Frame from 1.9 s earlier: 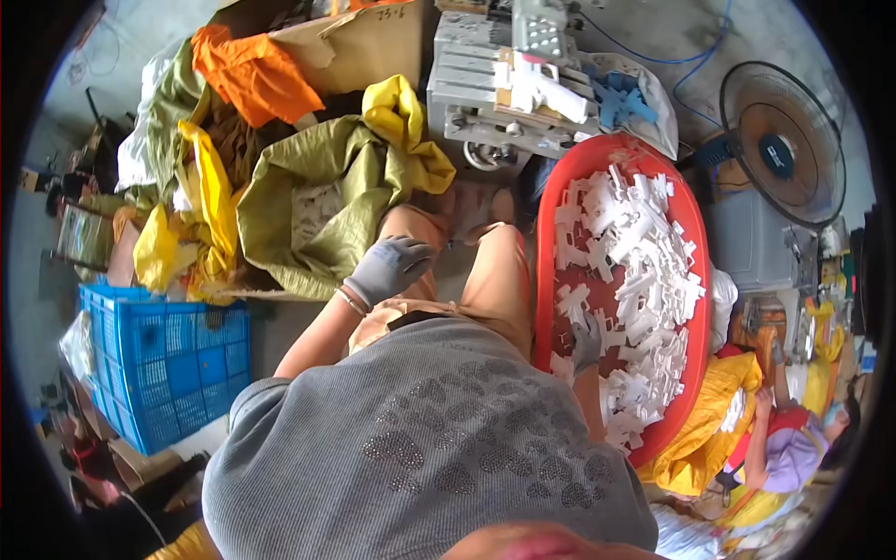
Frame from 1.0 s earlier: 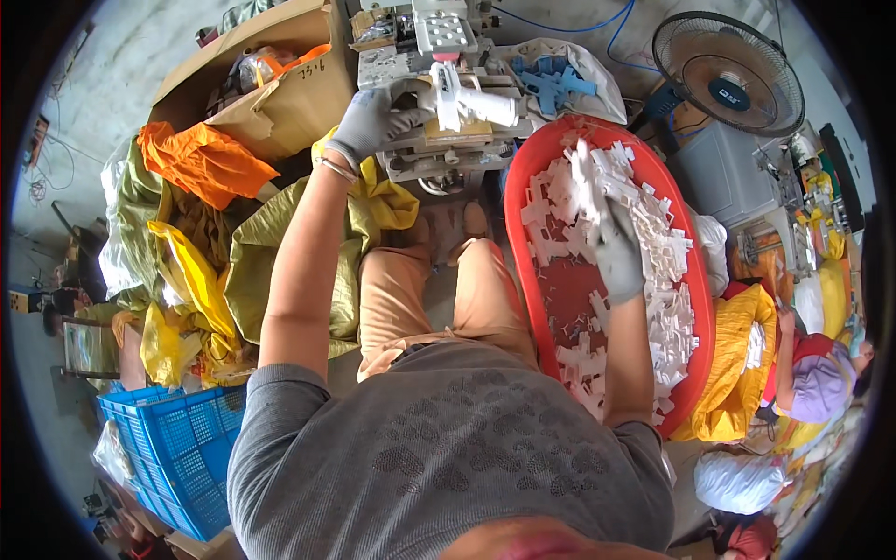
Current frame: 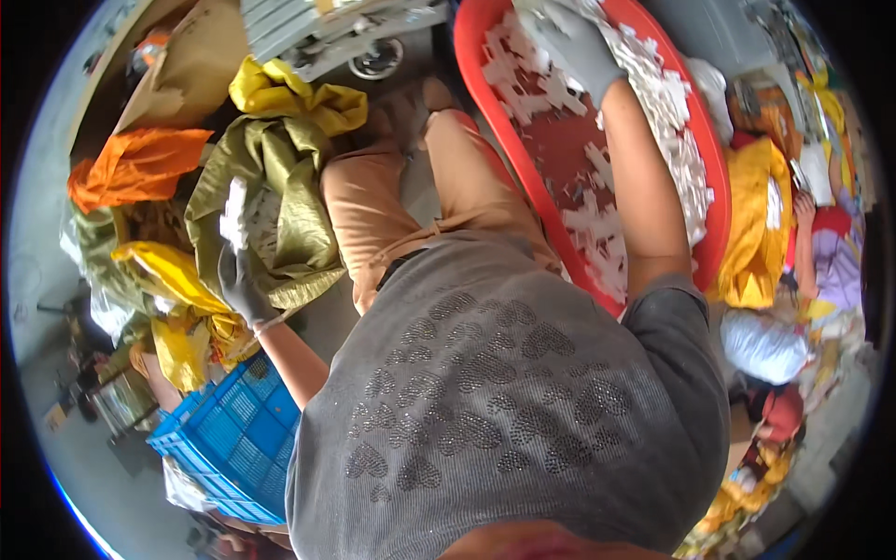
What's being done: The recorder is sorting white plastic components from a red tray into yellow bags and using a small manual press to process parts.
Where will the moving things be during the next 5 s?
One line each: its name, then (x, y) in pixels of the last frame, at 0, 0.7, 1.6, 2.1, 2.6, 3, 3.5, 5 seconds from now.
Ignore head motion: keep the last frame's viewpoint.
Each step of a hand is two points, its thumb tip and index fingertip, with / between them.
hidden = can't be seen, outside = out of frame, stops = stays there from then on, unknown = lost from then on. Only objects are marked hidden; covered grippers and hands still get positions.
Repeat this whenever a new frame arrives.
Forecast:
white plastic toy gun shell: outside outside outside outside (218, 41) (246, 176) hidden hidden
white plastic toy gun shell: hidden hidden hidden (580, 93) outside outside hidden outside
left hand: (240, 250)/(230, 244) (274, 222)/(273, 212) (262, 167)/(260, 155) (323, 1)/outside (217, 89)/(208, 83) (256, 213)/(247, 206) (259, 255)/(253, 250) (263, 67)/(256, 51)
right hand: (527, 27)/(519, 8) (561, 188)/(570, 170) (573, 169)/(565, 150) (607, 111)/(607, 92) outside outside (568, 119)/(568, 117) (584, 116)/(595, 94)

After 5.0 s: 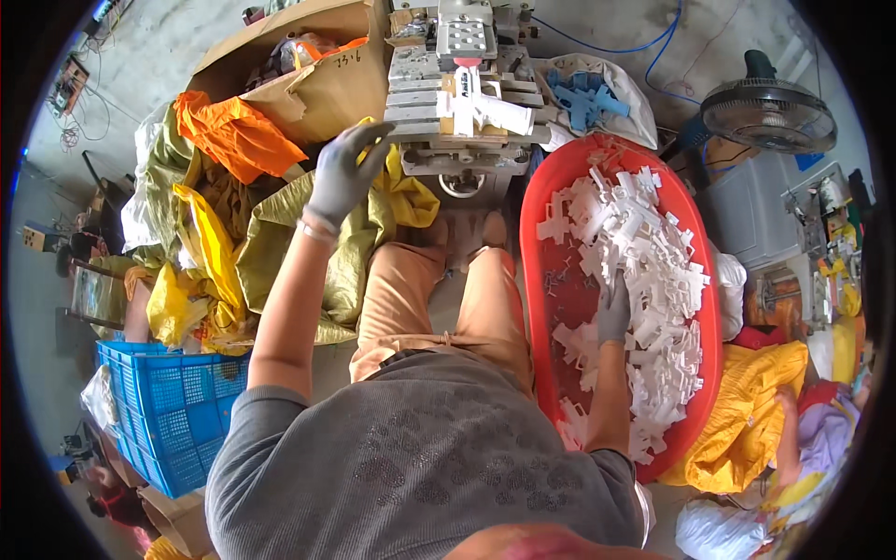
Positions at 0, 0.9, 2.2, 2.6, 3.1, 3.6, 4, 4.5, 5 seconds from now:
white plastic toy gun shell: (483, 106) (310, 214) hidden hidden hidden hidden hidden hidden hidden
white plastic toy gun shell: (610, 262) (480, 107) (482, 109) (482, 109) (482, 109) (467, 76) (295, 191) (288, 241) hidden
white plastic toy gun shell: hidden hidden hidden hidden hidden (602, 237) (474, 100) (475, 116) (475, 116)
left hand: (387, 143)/(388, 128) (296, 240)/(293, 231) (329, 271)/(334, 265) (347, 245)/(348, 237) (400, 130)/(403, 116) (424, 96)/(423, 75) (281, 224)/(274, 211) (275, 264)/(268, 259) (302, 261)/(300, 253)
right hand: (605, 287)/(621, 270) (519, 129)/(494, 105) (565, 335)/(588, 323) (563, 337)/(575, 319) (563, 342)/(576, 321) (601, 269)/(608, 254) (516, 131)/(506, 98) (587, 211)/(588, 194) (562, 315)/(567, 290)

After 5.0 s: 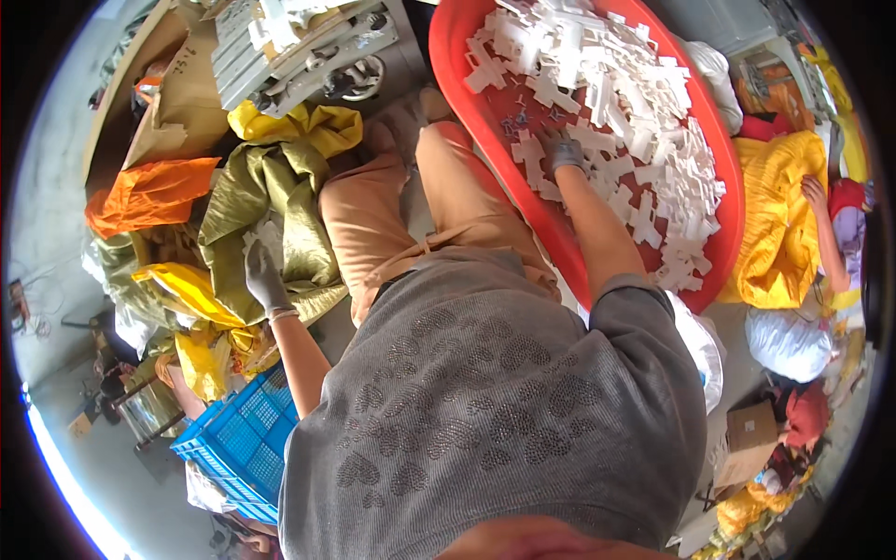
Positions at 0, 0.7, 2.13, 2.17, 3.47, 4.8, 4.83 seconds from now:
white plastic toy gun shell: hidden (555, 159) (259, 30) (259, 30) (259, 30) (222, 239) (223, 239)
white plastic toy gun shell: hidden hidden hidden hidden (564, 159) (299, 5) (304, 4)
left hand: (260, 249)/(256, 242) (228, 152)/(223, 137) (265, 240)/(261, 232) (265, 239)/(263, 232) (247, 173)/(244, 163) (238, 264)/(233, 259) (239, 265)/(233, 261)
right hand: (546, 159)/(540, 131) (560, 171)/(564, 166) (494, 26)/(489, 6) (522, 49)/(522, 39) (582, 179)/(584, 158) (376, 3)/outside outside

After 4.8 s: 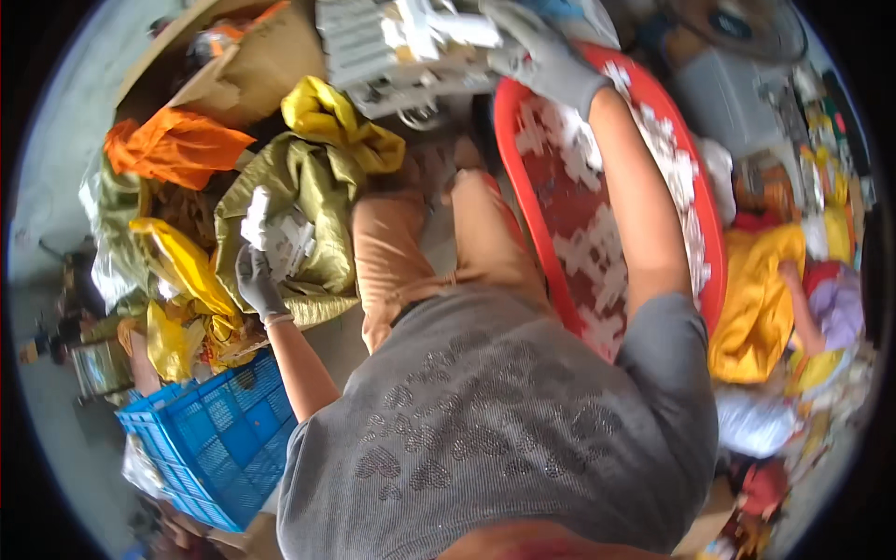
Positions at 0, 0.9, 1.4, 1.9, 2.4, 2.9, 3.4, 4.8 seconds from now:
white plastic toy gun shell: (437, 28) (437, 28) (437, 28) (437, 28) (421, 3) (277, 172) hidden hidden
white plastic toy gun shell: hidden hidden (589, 207) (584, 183) (552, 26) (428, 24) (443, 29) (443, 29)
left hand: (255, 252)/(248, 247) (291, 237)/(292, 231) (295, 157)/(292, 143) (397, 46)/(383, 14) (383, 29)/(368, 11) (270, 208)/(259, 197) (256, 257)/(248, 253) (316, 118)/(314, 100)
right hand: (498, 53)/(488, 14) (576, 238)/(581, 220) (595, 234)/(602, 215) (594, 218)/(600, 199) (584, 75)/(582, 52) (483, 36)/(459, 14) (589, 196)/(592, 187) (596, 221)/(585, 214)

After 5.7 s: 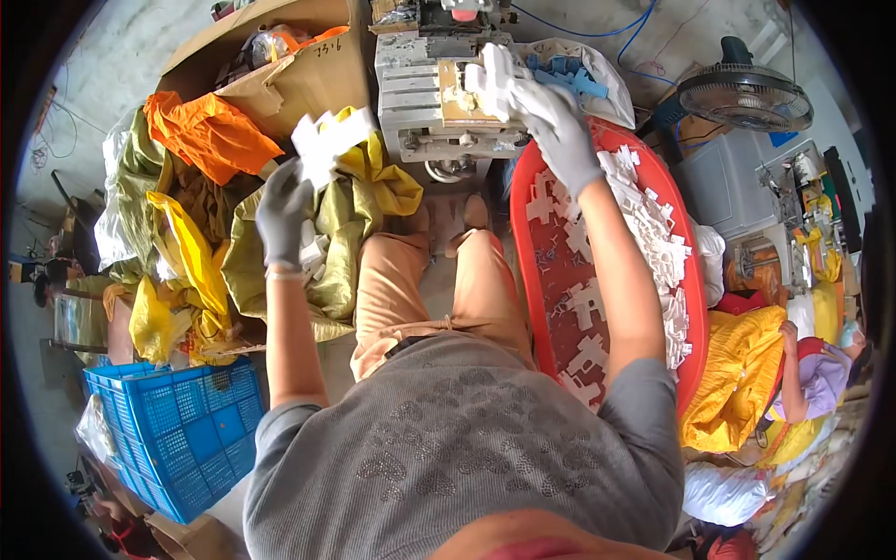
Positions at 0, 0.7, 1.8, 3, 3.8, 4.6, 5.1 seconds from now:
white plastic toy gun shell: (329, 141) (304, 247) hidden hidden hidden hidden hidden
white plastic toy gun shell: (501, 84) hidden (428, 72) (403, 108) hidden hidden hidden
white plastic toy gun shell: hidden hidden (555, 284) (555, 112) (483, 94) stops
left hand: (308, 181)/(297, 164) (276, 278)/(272, 272) (311, 259)/(312, 251) (371, 140)/(356, 115) (308, 252)/(306, 242) (329, 244)/(327, 234) (366, 163)/(365, 147)
right hand: (533, 119)/(531, 87) (583, 198)/(585, 178) (561, 300)/(570, 296) (566, 151)/(572, 122) (581, 233)/(582, 227) (553, 311)/(571, 300) (570, 292)/(571, 289)

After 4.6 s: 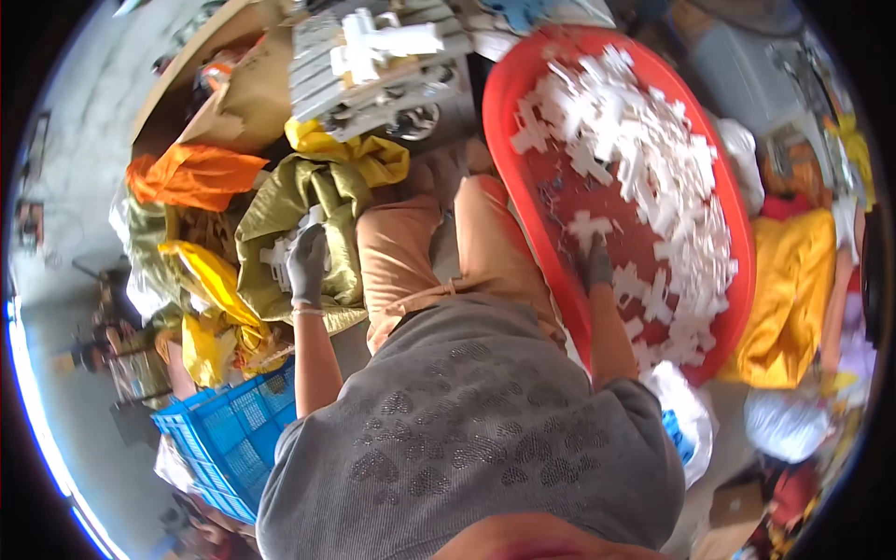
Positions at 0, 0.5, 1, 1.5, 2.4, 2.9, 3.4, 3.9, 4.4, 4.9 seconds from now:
white plastic toy gun shell: (378, 45) (378, 45) (378, 45) (262, 187) hidden hidden hidden hidden hidden hidden
white plastic toy gun shell: (588, 230) (584, 206) (589, 186) (391, 35) (384, 47) (384, 47) (384, 47) (384, 47) (306, 97) (285, 244)
white plastic toy gun shell: (529, 133) (529, 133) (529, 133) (529, 133) (532, 125) (559, 189) (583, 205) (570, 161) (466, 42) (389, 44)
left hand: (318, 237)/(316, 227) (306, 158)/(301, 143) (351, 62)/(339, 40) (269, 221)/(254, 213) (323, 274)/(321, 266) (339, 256)/(338, 249) (305, 199)/(302, 187) (343, 83)/(333, 52) (298, 139)/(281, 126) (277, 269)/(268, 266)
right hand: (578, 245)/(597, 229) (589, 222)/(590, 218) (604, 199)/(593, 187) (459, 52)/(439, 19) (539, 149)/(531, 134) (576, 218)/(574, 202) (595, 229)/(601, 214) (594, 196)/(596, 175) (521, 77)/(515, 52) (447, 36)/(435, 19)

